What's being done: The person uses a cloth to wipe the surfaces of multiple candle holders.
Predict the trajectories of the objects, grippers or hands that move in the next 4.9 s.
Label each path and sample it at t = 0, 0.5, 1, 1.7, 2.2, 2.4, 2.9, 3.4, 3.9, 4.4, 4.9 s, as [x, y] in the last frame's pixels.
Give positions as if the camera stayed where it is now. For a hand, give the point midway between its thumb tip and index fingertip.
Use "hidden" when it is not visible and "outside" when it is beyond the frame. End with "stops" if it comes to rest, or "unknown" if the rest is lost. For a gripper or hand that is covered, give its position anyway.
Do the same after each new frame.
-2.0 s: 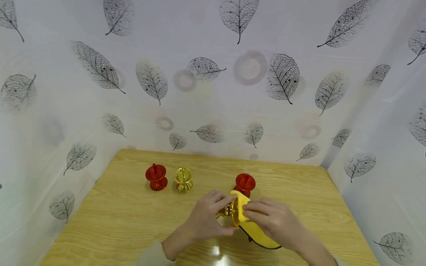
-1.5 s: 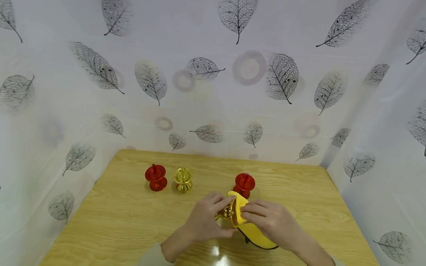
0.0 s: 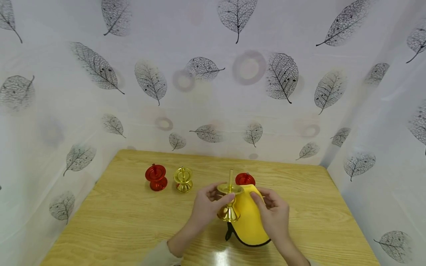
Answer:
right hand: [252, 193] [238, 200] [243, 198] [241, 198] [241, 198] [243, 197] [244, 195] [240, 201] [247, 196] [243, 198] [246, 197]

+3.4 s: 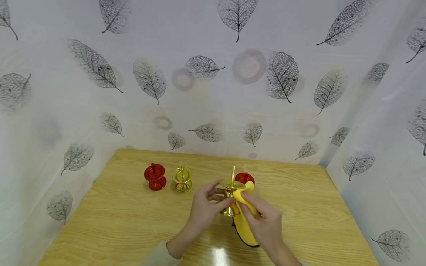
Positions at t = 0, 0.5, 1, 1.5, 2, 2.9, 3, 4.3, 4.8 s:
right hand: [240, 200] [246, 196] [243, 198] [246, 197] [247, 198] [239, 202] [242, 200] [244, 199] [249, 200]

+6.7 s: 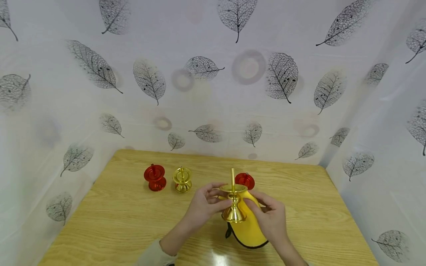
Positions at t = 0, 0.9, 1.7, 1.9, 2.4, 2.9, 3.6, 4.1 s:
gold candle holder: [234, 199] [233, 199] [233, 200] [233, 200] [237, 202] [234, 201] [222, 195] [215, 189]
yellow cloth with black trim: [250, 223] [249, 223] [249, 222] [250, 222] [252, 225] [252, 222] [256, 224] [270, 224]
left hand: [230, 193] [230, 191] [231, 193] [230, 193] [233, 195] [230, 194] [218, 191] [211, 186]
right hand: [245, 198] [247, 200] [241, 205] [241, 206] [248, 199] [246, 202] [253, 204] [269, 203]

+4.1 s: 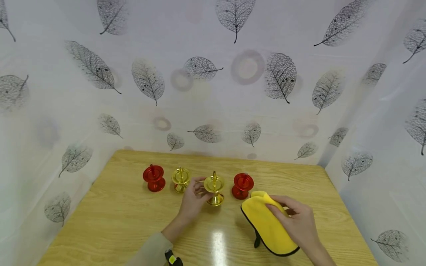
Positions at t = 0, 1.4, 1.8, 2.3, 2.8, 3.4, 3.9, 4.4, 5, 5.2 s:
gold candle holder: [181, 180] [181, 180] [181, 180] [181, 180] [181, 180] [181, 179] [180, 183] [186, 187] [199, 197] [205, 200]
yellow cloth with black trim: [268, 224] [276, 225] [278, 227] [277, 225] [275, 224] [276, 225] [275, 225] [273, 225] [265, 223] [261, 221]
left hand: [210, 186] [207, 184] [193, 192] [173, 186] [177, 180] [182, 177] [182, 181] [189, 187] [204, 197] [210, 200]
right hand: [268, 203] [277, 202] [279, 203] [279, 202] [278, 202] [278, 202] [277, 202] [274, 202] [266, 200] [262, 200]

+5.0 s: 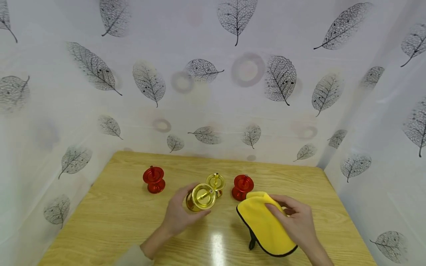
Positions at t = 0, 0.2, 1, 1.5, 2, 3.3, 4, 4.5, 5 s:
gold candle holder: [200, 198] [206, 201] [222, 210] [223, 211] [222, 211] [223, 213] [223, 212] stops
yellow cloth with black trim: [266, 224] [262, 223] [254, 224] [250, 223] [238, 206] [245, 218] [250, 231] [245, 220] [249, 225]
left hand: [205, 198] [210, 202] [227, 212] [229, 212] [229, 211] [231, 214] [231, 212] stops
right hand: [267, 202] [263, 201] [245, 202] [234, 206] [228, 214] [229, 214] [231, 209] [229, 213] [238, 211]

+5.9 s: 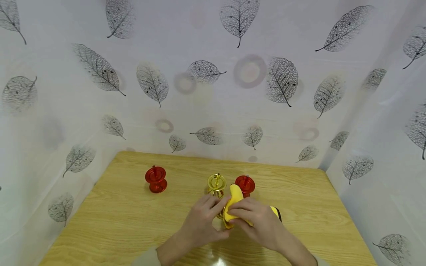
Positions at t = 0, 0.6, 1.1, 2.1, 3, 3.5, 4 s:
yellow cloth with black trim: [242, 208] [252, 228] [254, 220] [248, 224] [245, 223] [245, 229] [247, 228]
left hand: [231, 215] [232, 213] [233, 208] [233, 207] [233, 206] [230, 207] [233, 210]
right hand: [228, 219] [240, 211] [255, 204] [240, 212] [235, 216] [232, 217] [240, 217]

